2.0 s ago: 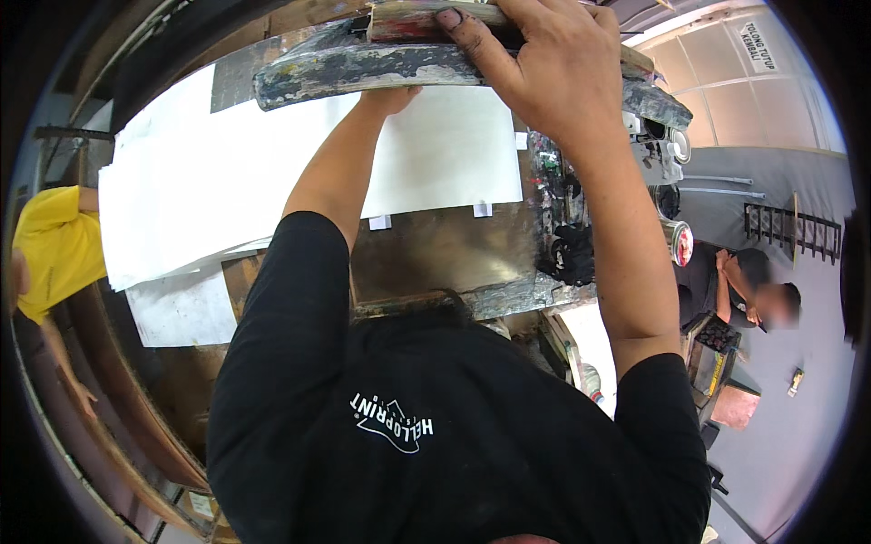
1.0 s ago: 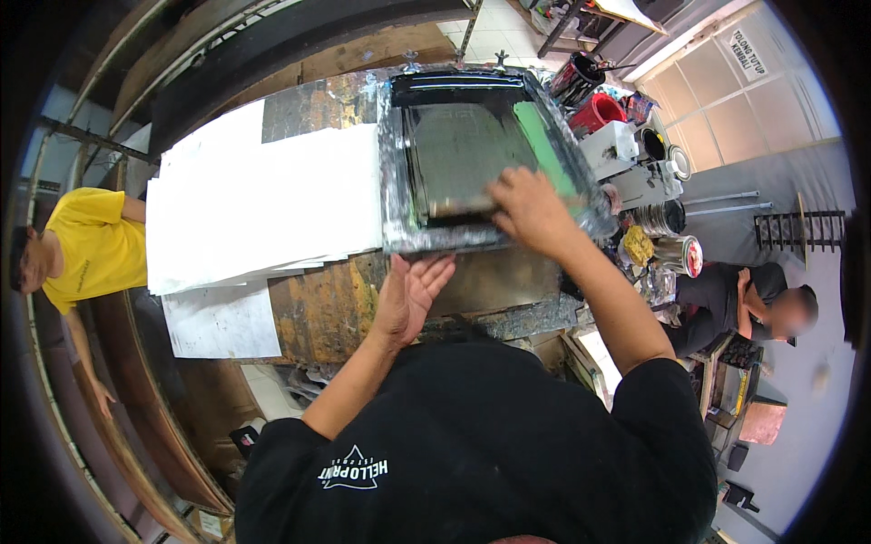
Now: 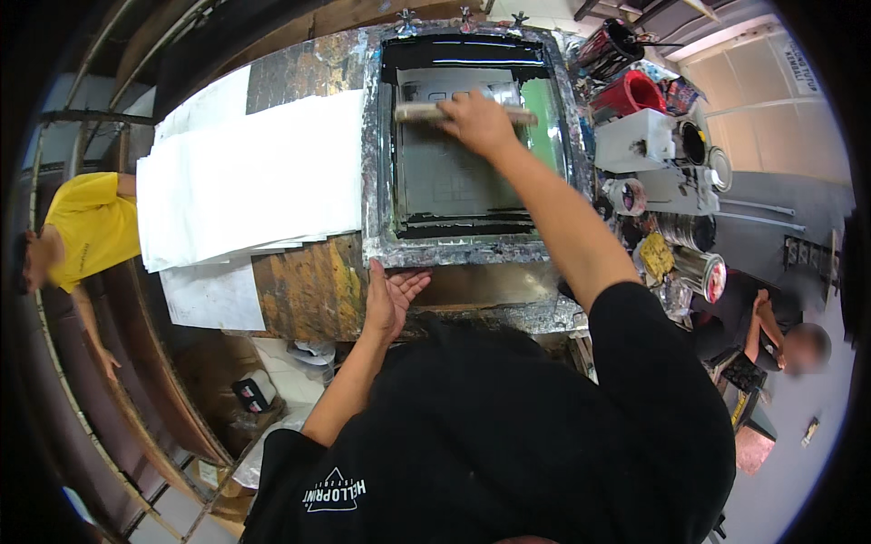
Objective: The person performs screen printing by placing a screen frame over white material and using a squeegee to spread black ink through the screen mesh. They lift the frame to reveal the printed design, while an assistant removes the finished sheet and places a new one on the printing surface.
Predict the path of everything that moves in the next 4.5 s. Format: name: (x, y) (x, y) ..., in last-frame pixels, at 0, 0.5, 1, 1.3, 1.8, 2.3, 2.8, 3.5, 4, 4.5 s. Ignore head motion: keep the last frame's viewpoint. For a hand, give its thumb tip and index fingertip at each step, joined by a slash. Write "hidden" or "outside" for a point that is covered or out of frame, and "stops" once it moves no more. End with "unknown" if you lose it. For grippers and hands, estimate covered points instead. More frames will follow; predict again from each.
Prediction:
wooden squeegee: (465, 114) (479, 218) (469, 197) (460, 100) (476, 199) (515, 178) (516, 58) (527, 49) (512, 54) (497, 69)
ink-stained screen printing frame: (472, 143) (475, 142) (468, 138) (468, 141) (469, 140) (499, 149) (486, 99) (498, 86) (475, 94) (450, 98)
white sheet: hidden hidden hidden hidden hidden (456, 240) (456, 161) (432, 185) (223, 268) (220, 342)
left hand: (369, 259)/(403, 256) (370, 247)/(401, 252) (365, 249)/(408, 262) (366, 254)/(410, 265) (367, 251)/(409, 256) (334, 242)/(383, 205) (438, 244)/(391, 205) (385, 185)/(354, 163) (200, 294)/(180, 290) (197, 381)/(183, 378)
right hand: (442, 128)/(444, 109) (459, 232)/(454, 206) (452, 215)/(447, 191) (439, 114)/(438, 95) (453, 211)/(456, 192) (452, 186)/(479, 155) (429, 48)/(479, 38) (433, 37)/(485, 15) (447, 62)/(500, 40) (468, 70)/(504, 39)

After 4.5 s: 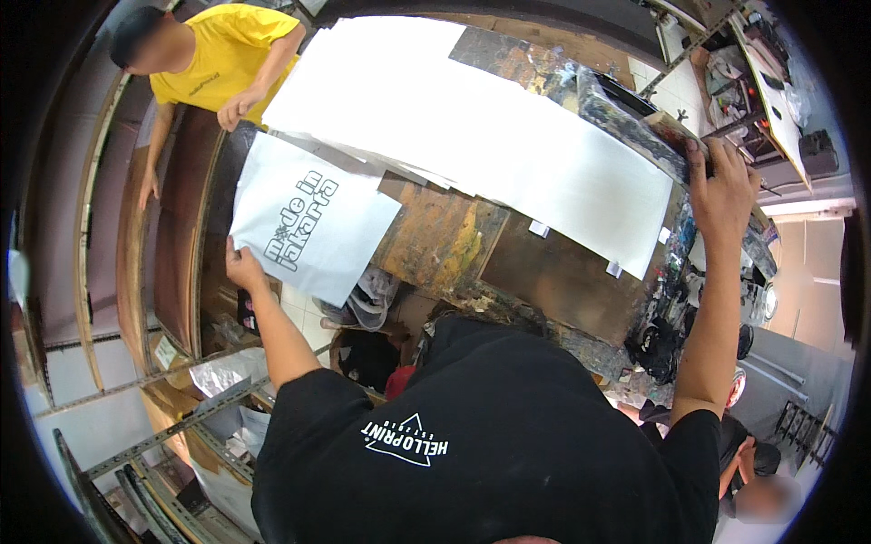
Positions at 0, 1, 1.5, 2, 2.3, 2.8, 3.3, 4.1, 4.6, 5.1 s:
wooden squeegee: (701, 154) (716, 160) (722, 154) (716, 154) (717, 157) (716, 156) (658, 215) (621, 169) (596, 254) (606, 197)
ink-stained screen printing frame: (667, 152) (689, 159) (695, 160) (690, 160) (689, 164) (687, 159) (653, 186) (618, 193) (618, 197) (607, 193)
white sheet: (313, 220) (364, 154) (364, 154) (364, 154) (364, 154) (364, 154) (364, 154) hidden hidden hidden
left hand: (242, 248)/(229, 236) (605, 229)/(601, 197) (608, 246)/(613, 221) (618, 241)/(616, 215) (601, 254)/(607, 232) (602, 260)/(608, 236) (508, 179)/(548, 192) (500, 227)/(518, 246) (501, 220)/(514, 250) (499, 224)/(505, 260)
right hand: (692, 144)/(708, 139) (688, 142)/(707, 149) (697, 128)/(715, 149) (686, 129)/(704, 135) (691, 131)/(707, 154) (691, 129)/(709, 150) (644, 224)/(653, 192) (602, 168)/(610, 157) (576, 261)/(584, 238) (589, 204)/(595, 183)

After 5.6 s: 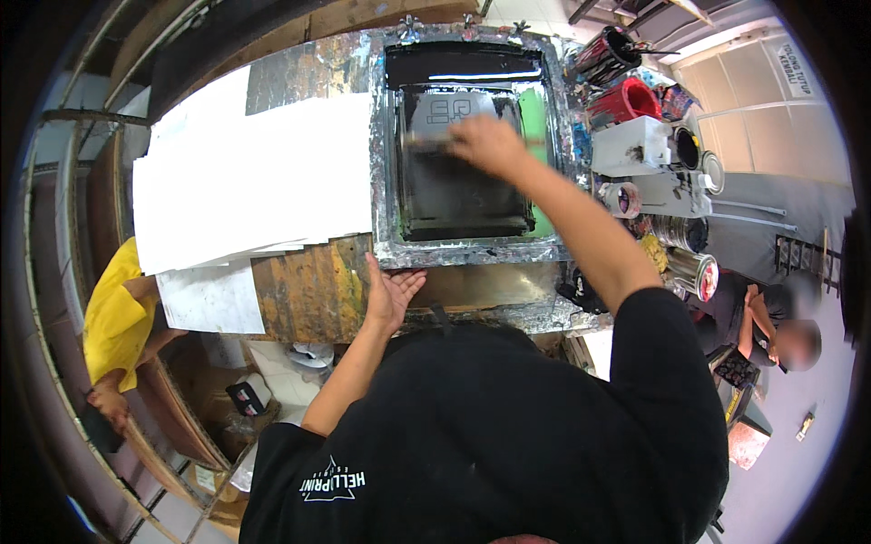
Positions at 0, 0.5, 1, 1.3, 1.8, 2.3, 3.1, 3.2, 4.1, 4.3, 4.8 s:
wooden squeegee: (474, 141) (500, 209) (532, 78) (540, 33) (527, 62) (526, 45) (538, 54) (538, 52) (534, 60) (530, 60) (492, 204)
ink-stained screen printing frame: (472, 144) (488, 157) (499, 106) (501, 65) (489, 91) (492, 78) (511, 91) (512, 89) (496, 94) (487, 95) (480, 146)
white sheet: hidden (435, 246) (458, 172) (449, 173) (204, 201) (147, 331) (147, 331) (147, 331) (147, 331) (147, 331) hidden
white sheet: hidden hidden hidden hidden (413, 190) (413, 190) (464, 166) (465, 164) (457, 164) (450, 167) hidden
left hand: (364, 254)/(404, 259) (335, 258)/(381, 229) (435, 240)/(386, 204) (412, 181)/(373, 159) (204, 201)/(185, 200) (278, 196)/(237, 197) (501, 205)/(494, 178) (503, 208)/(494, 180) (516, 217)/(510, 187) (506, 221)/(504, 195) (350, 258)/(399, 249)
right hand: (447, 151)/(455, 136) (462, 225)/(478, 190) (463, 78)/(510, 65) (470, 23)/(509, 15) (472, 56)/(525, 49) (460, 42)/(514, 35) (459, 38)/(514, 39) (456, 37)/(512, 38) (466, 50)/(533, 67) (461, 53)/(526, 58) (488, 213)/(469, 185)

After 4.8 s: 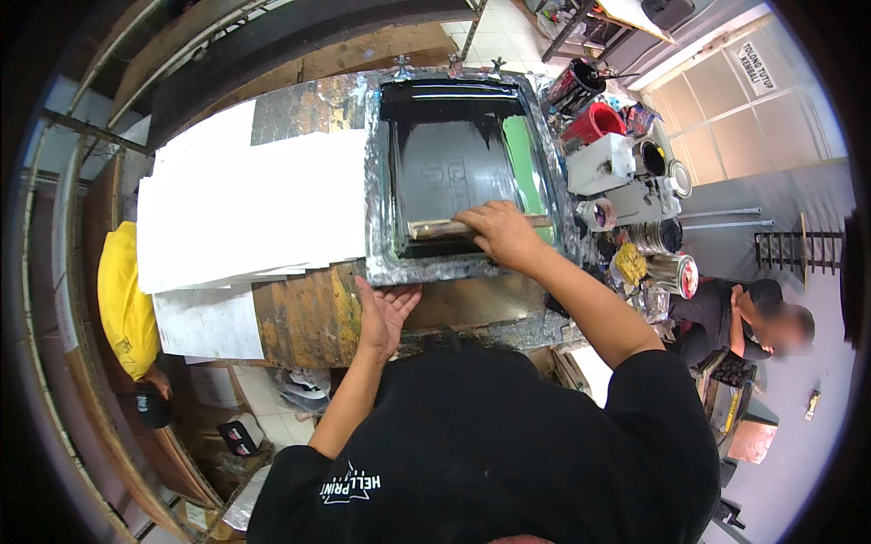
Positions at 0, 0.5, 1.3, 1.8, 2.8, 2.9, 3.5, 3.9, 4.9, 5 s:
wooden squeegee: (479, 226) (443, 124) (462, 253) (479, 232) (500, 91) (490, 95) (500, 89) (499, 98) (496, 96) (492, 91)
ink-stained screen printing frame: (465, 174) (454, 181) (459, 181) (471, 187) (476, 116) (471, 123) (476, 116) (482, 129) (476, 129) (472, 124)
white sheet: hidden hidden hidden hidden (377, 228) (303, 247) (146, 358) (146, 358) hidden hidden
white sheet: hidden hidden hidden hidden (497, 218) (497, 218) (424, 208) (453, 198) (449, 198) (445, 195)
left hand: (353, 277)/(396, 273) (359, 286)/(387, 308) (362, 271)/(395, 286) (352, 272)/(393, 260) (311, 249)/(289, 234) (246, 286)/(225, 276) (439, 240)/(438, 214) (478, 236)/(473, 210) (481, 242)/(477, 220) (481, 243)/(477, 221)
right hand: (476, 234)/(458, 210) (428, 133)/(427, 119) (442, 270)/(448, 249) (446, 251)/(461, 225) (440, 94)/(476, 76) (443, 98)/(479, 77) (452, 93)/(485, 78) (439, 94)/(487, 91) (436, 97)/(486, 92) (437, 89)/(485, 84)

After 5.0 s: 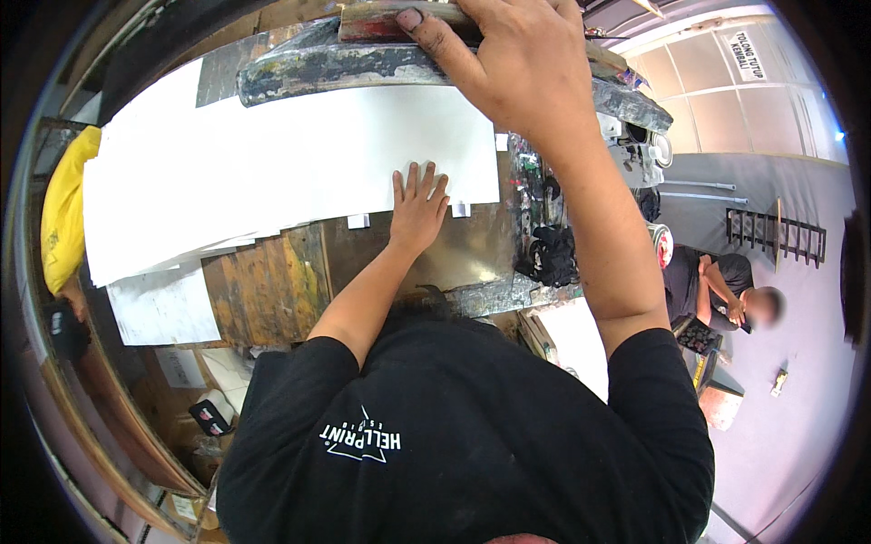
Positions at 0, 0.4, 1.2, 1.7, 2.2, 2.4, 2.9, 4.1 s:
wooden squeegee: (480, 27) (479, 22) (431, 225) (412, 136) (431, 189) (446, 210) (481, 67) (486, 45)
ink-stained screen printing frame: (452, 65) (447, 58) (424, 133) (417, 132) (423, 128) (429, 129) (456, 90) (452, 70)
white sheet: (411, 150) (405, 146) hidden hidden hidden hidden (409, 156) (207, 416)
left hand: (447, 200)/(443, 176) (451, 202)/(444, 176) (307, 245)/(351, 255) (313, 244)/(353, 262) (320, 243)/(354, 248) (322, 246)/(354, 241) (380, 225)/(329, 190) (424, 194)/(416, 160)
right hand: (410, 19)/(470, 20) (408, 14)/(473, 23) (413, 244)/(408, 220) (397, 154)/(392, 130) (412, 202)/(416, 185) (422, 228)/(426, 201) (416, 71)/(461, 58) (412, 46)/(461, 28)

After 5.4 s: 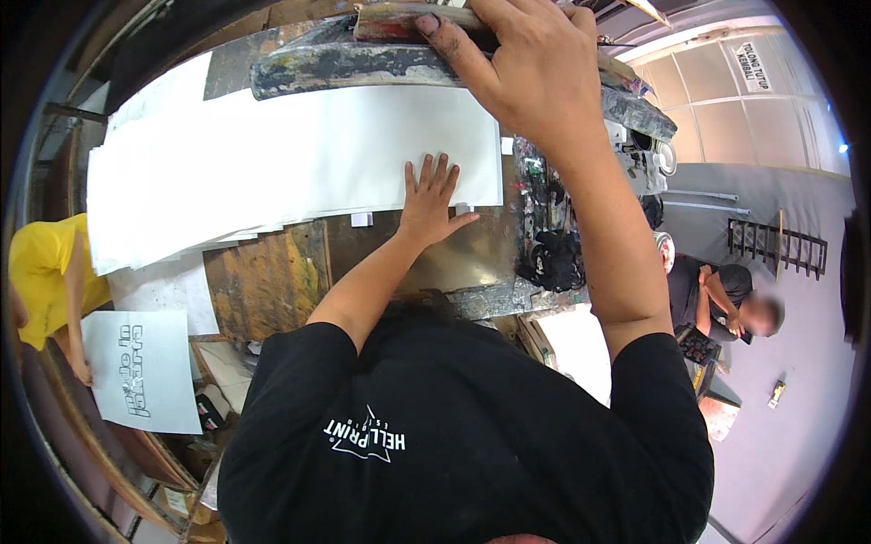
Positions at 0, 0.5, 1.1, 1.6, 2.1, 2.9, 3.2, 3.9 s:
wooden squeegee: (497, 31) (493, 31) (447, 180) (417, 78) (427, 205) (485, 117) (503, 48) (498, 37)
ink-stained screen printing frame: (465, 65) (458, 61) (436, 129) (424, 133) (427, 135) (461, 110) (473, 70) (467, 66)
white sheet: (415, 148) (414, 147) hidden hidden hidden (418, 179) (417, 152) (220, 197)
left hand: (474, 214)/(454, 167) (481, 226)/(463, 174) (304, 249)/(358, 239) (316, 245)/(353, 263) (318, 240)/(356, 253) (400, 220)/(355, 180) (408, 209)/(358, 172) (313, 213)/(306, 191)
right hand: (429, 29)/(488, 34) (429, 21)/(495, 39) (444, 190)/(425, 163) (401, 89)/(400, 72) (417, 226)/(409, 196) (438, 122)/(469, 108) (450, 48)/(484, 35) (433, 33)/(477, 24)

